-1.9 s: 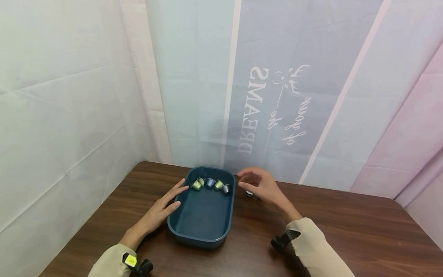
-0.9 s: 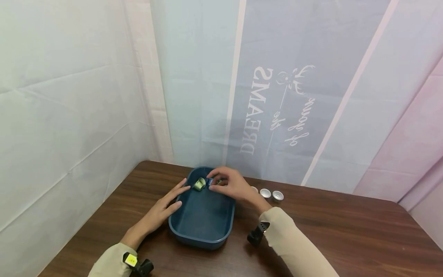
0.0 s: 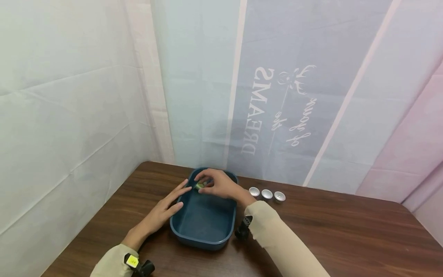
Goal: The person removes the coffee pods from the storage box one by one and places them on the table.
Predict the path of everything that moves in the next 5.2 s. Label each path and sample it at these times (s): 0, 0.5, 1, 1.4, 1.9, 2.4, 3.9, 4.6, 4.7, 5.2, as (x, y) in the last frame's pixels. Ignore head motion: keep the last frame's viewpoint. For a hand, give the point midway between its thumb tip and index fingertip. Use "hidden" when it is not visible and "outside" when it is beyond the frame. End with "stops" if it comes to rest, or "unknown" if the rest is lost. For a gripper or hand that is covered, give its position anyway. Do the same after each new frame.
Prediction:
green coffee pod: (199, 186) (199, 187) (199, 188) (198, 199) (199, 200) (199, 200) (264, 177) (288, 184) (290, 186) (295, 190)
right hand: (199, 187) (199, 188) (199, 188) (198, 200) (198, 202) (199, 202) (271, 181) (296, 189) (298, 190) (303, 195)

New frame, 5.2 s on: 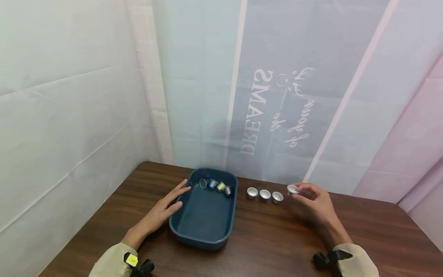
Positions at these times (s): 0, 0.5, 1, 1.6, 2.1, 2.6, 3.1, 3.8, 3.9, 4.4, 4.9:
green coffee pod: (293, 190) (291, 197) stops
right hand: (301, 195) (298, 202) (297, 205) (297, 205) (297, 206) (297, 206) (297, 206) (298, 193) (295, 191) (271, 187) (240, 184)

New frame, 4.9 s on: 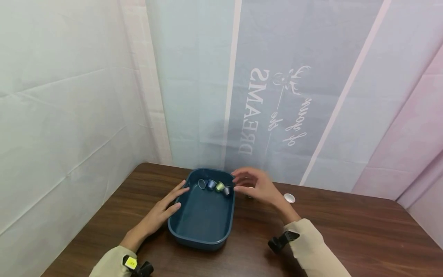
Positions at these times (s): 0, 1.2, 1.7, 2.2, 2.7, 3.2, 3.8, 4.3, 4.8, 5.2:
green coffee pod: (202, 184) (202, 184) (201, 184) (200, 186) (201, 188) (199, 191) (196, 196) stops
right hand: (238, 184) (206, 183) (204, 184) (204, 185) (204, 187) (203, 191) (198, 197) (198, 202) (199, 205) (199, 201)

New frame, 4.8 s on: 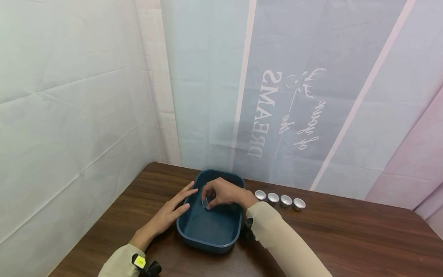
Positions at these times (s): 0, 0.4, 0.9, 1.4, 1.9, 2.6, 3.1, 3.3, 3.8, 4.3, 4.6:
green coffee pod: (206, 202) (206, 199) (219, 190) (241, 191) (262, 200) (265, 209) (264, 210) stops
right hand: (207, 207) (208, 202) (222, 195) (247, 196) (268, 206) (271, 216) (269, 217) stops

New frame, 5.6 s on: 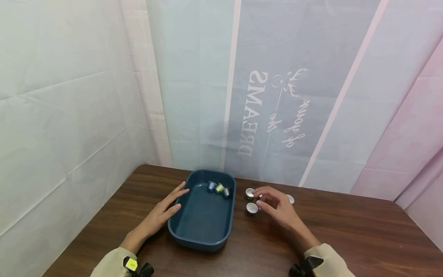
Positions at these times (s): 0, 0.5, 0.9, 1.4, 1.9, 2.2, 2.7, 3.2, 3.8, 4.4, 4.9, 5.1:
blue coffee pod: (211, 187) (211, 187) (211, 187) (211, 187) (211, 187) (211, 187) (206, 188) (201, 191) (200, 195) (199, 201) stops
right hand: (260, 201) (248, 194) (233, 189) (219, 184) (216, 178) (212, 181) (207, 184) (202, 192) (199, 198) (198, 205) (198, 205) (200, 202)

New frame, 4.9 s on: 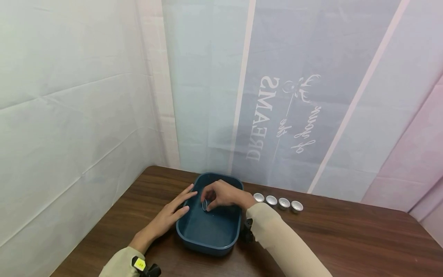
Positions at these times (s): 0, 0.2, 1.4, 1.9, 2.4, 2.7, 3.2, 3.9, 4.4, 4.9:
blue coffee pod: (206, 205) (206, 201) (241, 185) (258, 184) (273, 191) (279, 197) (281, 203) (281, 209) stops
right hand: (206, 208) (207, 204) (243, 189) (262, 189) (278, 197) (284, 202) (287, 208) (286, 216) stops

